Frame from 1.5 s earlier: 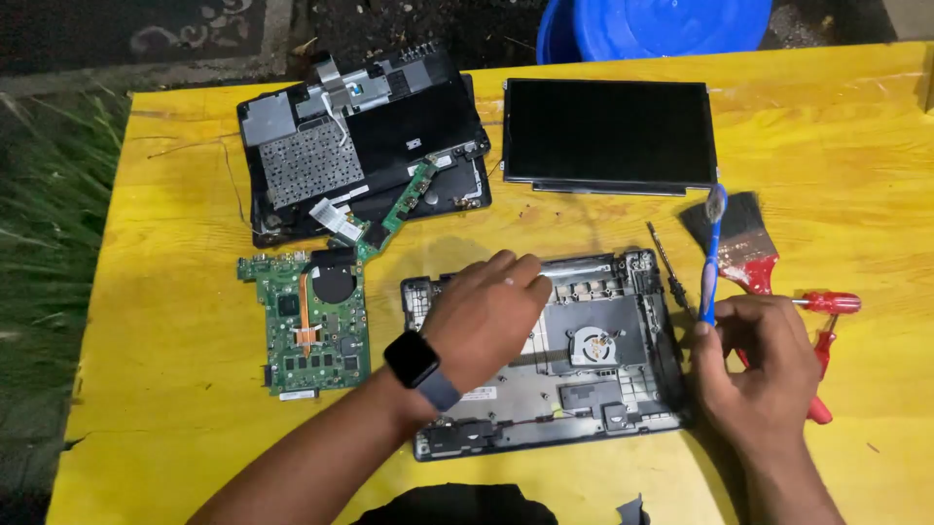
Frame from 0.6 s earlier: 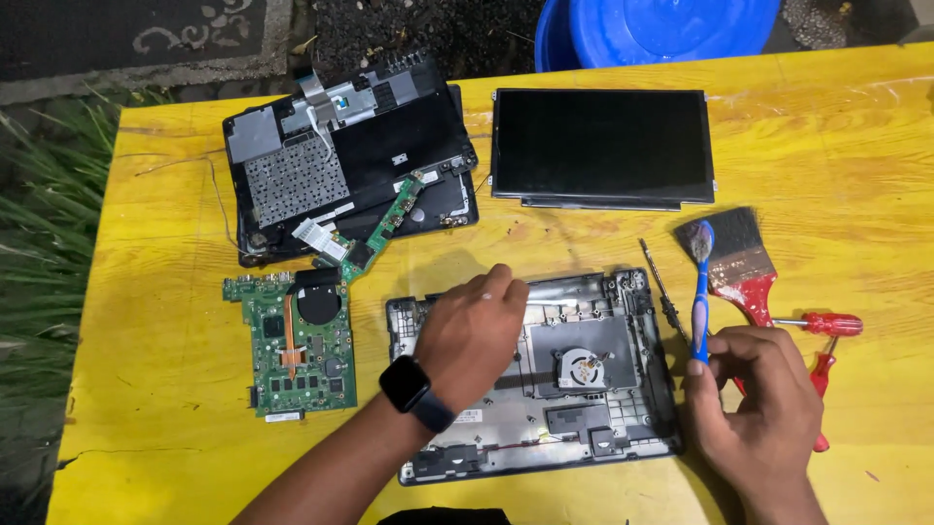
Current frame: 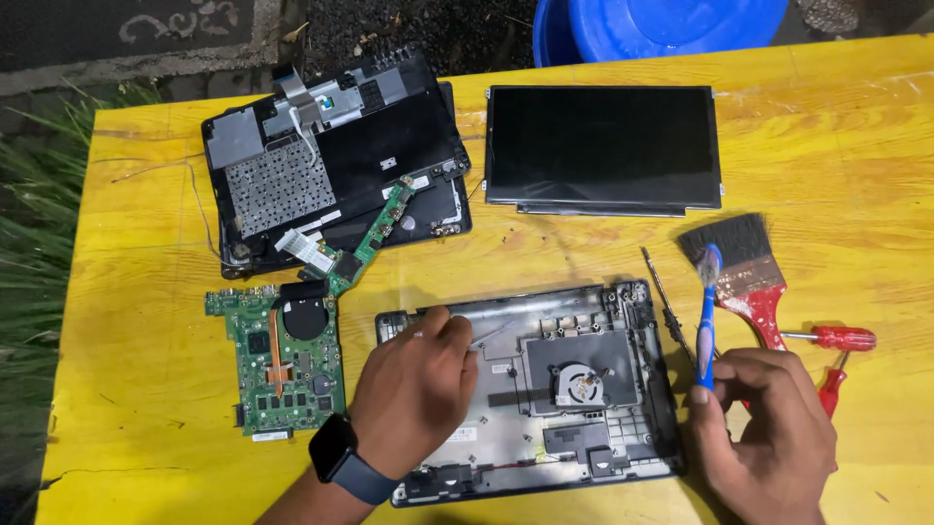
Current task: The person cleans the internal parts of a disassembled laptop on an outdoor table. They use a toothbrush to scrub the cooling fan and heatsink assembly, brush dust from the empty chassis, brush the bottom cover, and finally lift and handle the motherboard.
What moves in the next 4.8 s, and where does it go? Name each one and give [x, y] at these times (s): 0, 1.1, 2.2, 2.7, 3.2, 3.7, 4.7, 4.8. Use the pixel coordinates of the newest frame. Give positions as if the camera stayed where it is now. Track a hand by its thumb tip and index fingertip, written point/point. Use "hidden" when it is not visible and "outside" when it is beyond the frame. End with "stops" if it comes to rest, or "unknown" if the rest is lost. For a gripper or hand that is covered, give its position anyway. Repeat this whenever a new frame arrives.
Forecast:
blue toothbrush: [705, 332] [718, 338] [726, 331] [725, 328] [728, 332] [731, 330] [713, 319] [712, 315]
short white ribbon cable: [482, 337] hidden hidden hidden [555, 268] [584, 248] [571, 254] [571, 254]
left hand: [471, 353]/[457, 354] [577, 254]/[548, 287] [536, 271]/[531, 274] [460, 341]/[486, 339] [541, 283]/[545, 274] [565, 248]/[566, 252] [426, 436]/[421, 402] [411, 432]/[410, 398]
right hand: [704, 382]/[713, 374] [715, 386]/[726, 378] [721, 383]/[736, 373] [720, 379]/[732, 373] [724, 384]/[736, 376] [731, 384]/[743, 378] [722, 377]/[733, 365] [726, 375]/[734, 364]

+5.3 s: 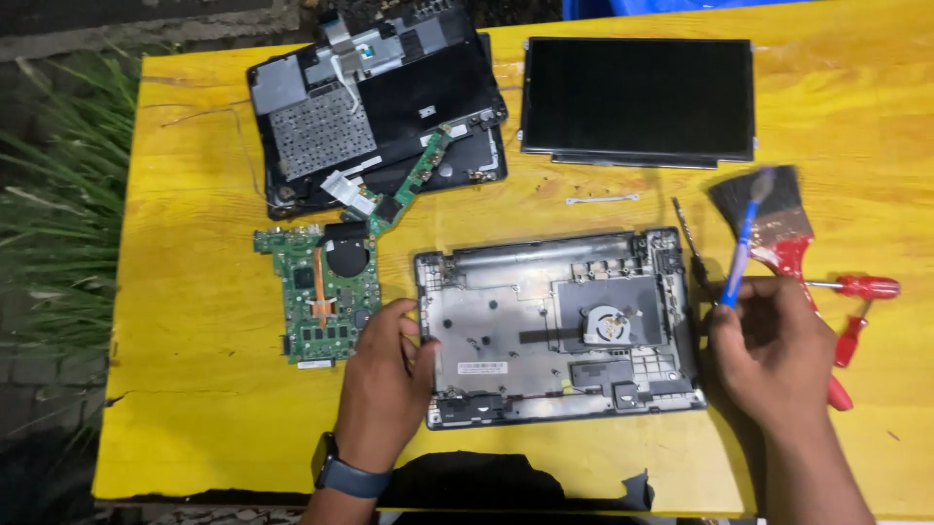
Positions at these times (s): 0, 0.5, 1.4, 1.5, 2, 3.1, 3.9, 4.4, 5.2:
blue toothbrush: [740, 255] [721, 257] [636, 279] [613, 262] [595, 315] [585, 294] [584, 307] [583, 319] [593, 322]
small laptop cooling fan: [607, 327] [607, 327] [522, 258] [522, 268] [532, 293] [526, 278] [526, 283] [536, 298] [548, 311]
left hand: [435, 345]/[412, 303] [571, 359]/[589, 322] [515, 275]/[516, 272] [518, 291]/[505, 272] [514, 289]/[546, 262] [493, 279]/[549, 251] [505, 299]/[544, 281] [520, 325]/[558, 298] [535, 333]/[577, 303]
right hand: [723, 311]/[738, 302] [713, 313]/[732, 289] [652, 329]/[638, 293] [644, 302]/[628, 278] [622, 319]/[598, 291] [605, 313]/[586, 269] [604, 328]/[600, 313] [606, 338]/[603, 325] [616, 339]/[617, 333]

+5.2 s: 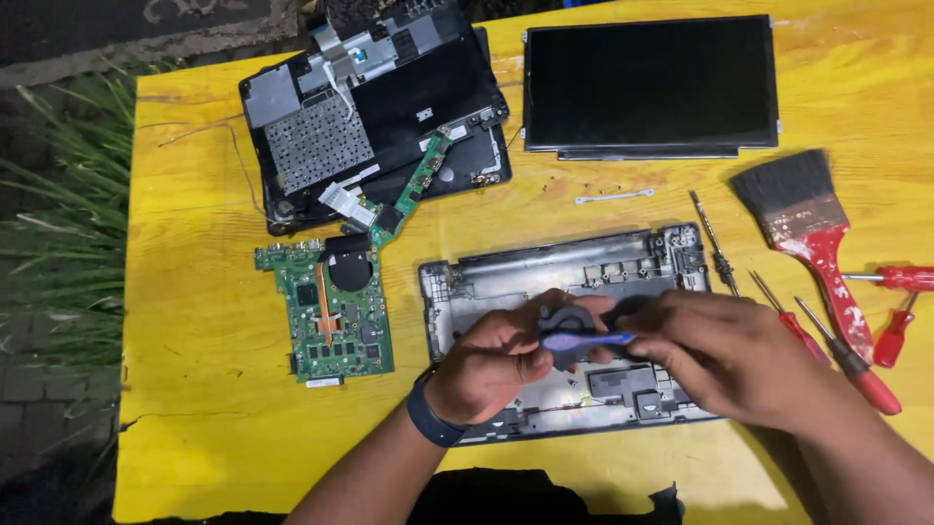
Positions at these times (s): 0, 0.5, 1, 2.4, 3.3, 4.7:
blue toothbrush: [616, 338] [642, 313] [639, 333] [620, 331] [613, 335] [629, 316]
small laptop cooling fan: [566, 330] [562, 329] [550, 319] [530, 301] [539, 308] [542, 307]
left hand: [553, 358]/[597, 322] [546, 355]/[594, 308] [543, 355]/[581, 289] [540, 348]/[540, 266] [556, 351]/[556, 272] [557, 347]/[563, 274]
right hand: [641, 358]/[642, 349] [672, 336]/[663, 324] [668, 352]/[657, 340] [638, 346]/[638, 341] [631, 358]/[629, 335] [648, 339]/[651, 329]

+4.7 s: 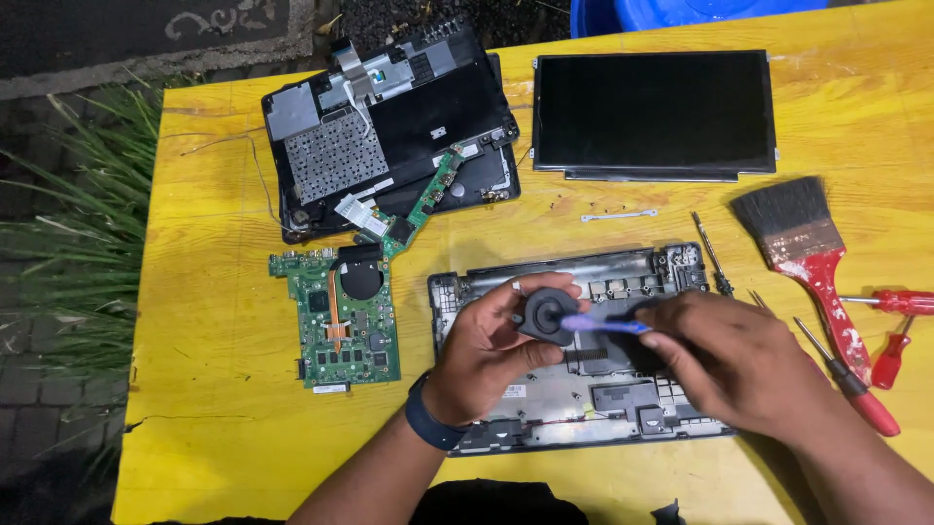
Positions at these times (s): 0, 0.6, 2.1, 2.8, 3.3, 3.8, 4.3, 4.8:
blue toothbrush: [630, 327] [638, 315] [619, 350] [619, 325] [617, 345] [626, 317] [611, 344] [638, 326]
small laptop cooling fan: [547, 315] [559, 327] [572, 337] [565, 335] [554, 321] [563, 335] [565, 332] [551, 322]
left hand: [562, 354]/[567, 284] [573, 367]/[582, 297] [582, 380]/[592, 313] [579, 374]/[588, 306] [568, 363]/[574, 293] [579, 373]/[586, 305] [579, 376]/[585, 306] [567, 362]/[569, 292]
right hand: [649, 349]/[652, 340] [656, 335]/[660, 327] [642, 365]/[641, 357] [646, 347]/[645, 342] [642, 363]/[641, 355] [648, 340]/[652, 333] [633, 365]/[637, 355] [670, 346]/[678, 351]

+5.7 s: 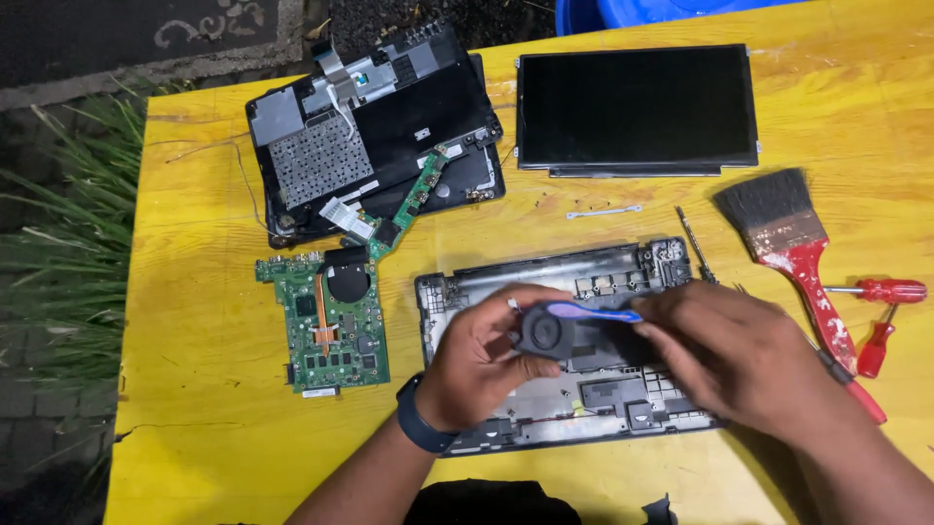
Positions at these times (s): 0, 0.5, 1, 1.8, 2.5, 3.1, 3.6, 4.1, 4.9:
blue toothbrush: [619, 315] [659, 266] [638, 323] [594, 330] [631, 290] [602, 323] [608, 311] [624, 305] [634, 305]
small laptop cooling fan: [546, 332] [525, 313] [528, 354] [521, 323] [526, 313] [533, 316] [540, 307] [549, 314] [555, 312]
left hand: [564, 369]/[567, 302] [542, 350]/[541, 278] [551, 406]/[545, 330] [555, 340]/[545, 319] [495, 339]/[544, 293] [525, 313]/[527, 276] [534, 334]/[535, 262] [543, 343]/[538, 263] [549, 343]/[547, 271]
right hand: [644, 339]/[649, 330] [678, 294]/[681, 273] [647, 337]/[639, 306] [623, 345]/[598, 317] [651, 321]/[627, 285] [630, 337]/[598, 307] [640, 330]/[609, 304] [655, 328]/[626, 290] [675, 322]/[639, 292]

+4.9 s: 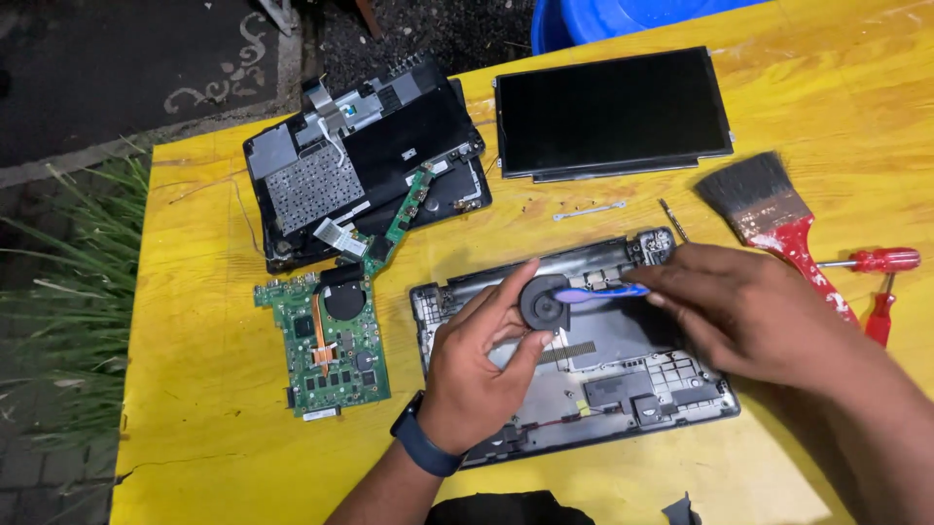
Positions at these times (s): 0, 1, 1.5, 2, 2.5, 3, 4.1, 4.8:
blue toothbrush: [625, 292] [617, 302] [629, 311] [608, 334] [619, 308] [634, 310] [613, 336] [639, 295]
small laptop cooling fan: [544, 303] [553, 312] [552, 312] [556, 317] [558, 318] [552, 313] [556, 316] [542, 306]
left hand: [542, 337]/[532, 262] [554, 343]/[539, 270] [552, 341]/[542, 272] [549, 346]/[549, 277] [559, 347]/[547, 276] [553, 343]/[543, 272] [548, 348]/[546, 277] [545, 336]/[532, 268]
right hand: [667, 305]/[628, 278] [658, 317]/[616, 286] [675, 319]/[632, 305] [646, 341]/[609, 325] [664, 323]/[617, 298] [677, 320]/[631, 299] [641, 344]/[600, 332] [666, 311]/[641, 273]

